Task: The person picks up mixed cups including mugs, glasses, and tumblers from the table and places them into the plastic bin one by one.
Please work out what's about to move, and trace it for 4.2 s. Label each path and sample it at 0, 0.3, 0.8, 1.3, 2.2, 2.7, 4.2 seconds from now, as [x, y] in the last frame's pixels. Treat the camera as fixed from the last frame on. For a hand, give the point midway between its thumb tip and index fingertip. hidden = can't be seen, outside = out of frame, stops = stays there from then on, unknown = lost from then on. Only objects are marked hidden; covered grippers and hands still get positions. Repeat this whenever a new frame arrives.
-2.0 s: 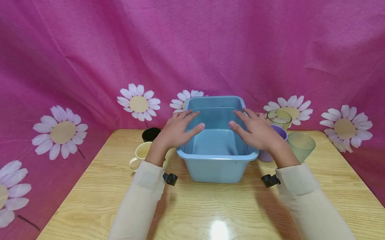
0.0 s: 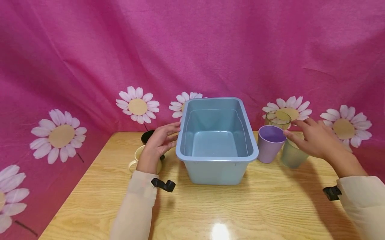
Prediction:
frosted teal tumbler: [295, 152] [295, 152] [295, 152] [293, 152] [302, 152] [312, 139] [286, 111]
right hand: [286, 128] [284, 135] [285, 140] [287, 142] [295, 140] [304, 127] [274, 99]

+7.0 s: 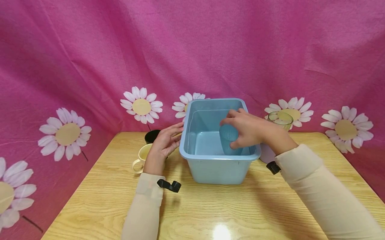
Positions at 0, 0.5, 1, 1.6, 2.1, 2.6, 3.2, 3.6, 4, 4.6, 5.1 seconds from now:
frosted teal tumbler: [231, 139] [229, 143] [228, 146] [229, 147] [229, 147] [232, 148] stops
purple plastic cup: [268, 153] [268, 153] [268, 153] [268, 153] [268, 153] [268, 153] [268, 153] [268, 153] [268, 153] [268, 153] [274, 147]
right hand: [226, 135] [226, 141] [226, 147] [226, 149] [226, 148] [223, 144] [232, 133] [248, 128] [264, 129] [265, 132] [263, 134]

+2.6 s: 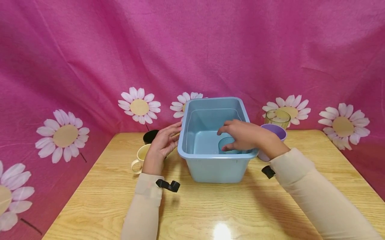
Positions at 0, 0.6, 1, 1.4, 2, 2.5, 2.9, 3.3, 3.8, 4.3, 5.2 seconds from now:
purple plastic cup: [273, 139] [273, 139] [273, 139] [273, 139] [273, 139] [268, 144] [268, 146] [270, 149] [268, 147] [273, 139] [283, 114]
right hand: [221, 143] [230, 131] [246, 127] [261, 127] [263, 131] [260, 132] [261, 134] [263, 137] [262, 135] [266, 127] [268, 103]

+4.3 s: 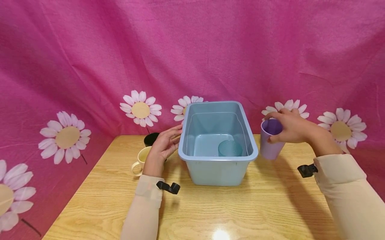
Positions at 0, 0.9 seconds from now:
purple plastic cup: [272, 139] [277, 114]
right hand: [265, 130] [267, 106]

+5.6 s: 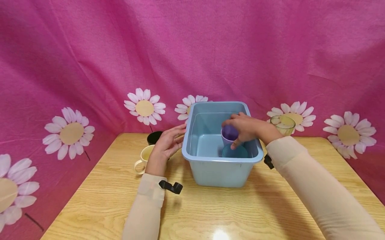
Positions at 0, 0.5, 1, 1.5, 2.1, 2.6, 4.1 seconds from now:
clear yellow-green glass: [282, 129] [282, 129] [282, 129] [282, 129] [282, 129] [282, 129] [276, 135]
right hand: [227, 137] [228, 137] [227, 137] [228, 130] [235, 122] [250, 118] [272, 123]

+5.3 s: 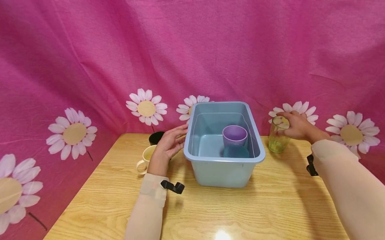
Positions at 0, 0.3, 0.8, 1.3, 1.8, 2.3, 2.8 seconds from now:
clear yellow-green glass: [279, 135] [279, 135] [279, 134] [282, 129] [284, 120] [283, 113] [284, 108]
right hand: [275, 124] [275, 124] [275, 123] [277, 118] [276, 112] [276, 105] [276, 99]

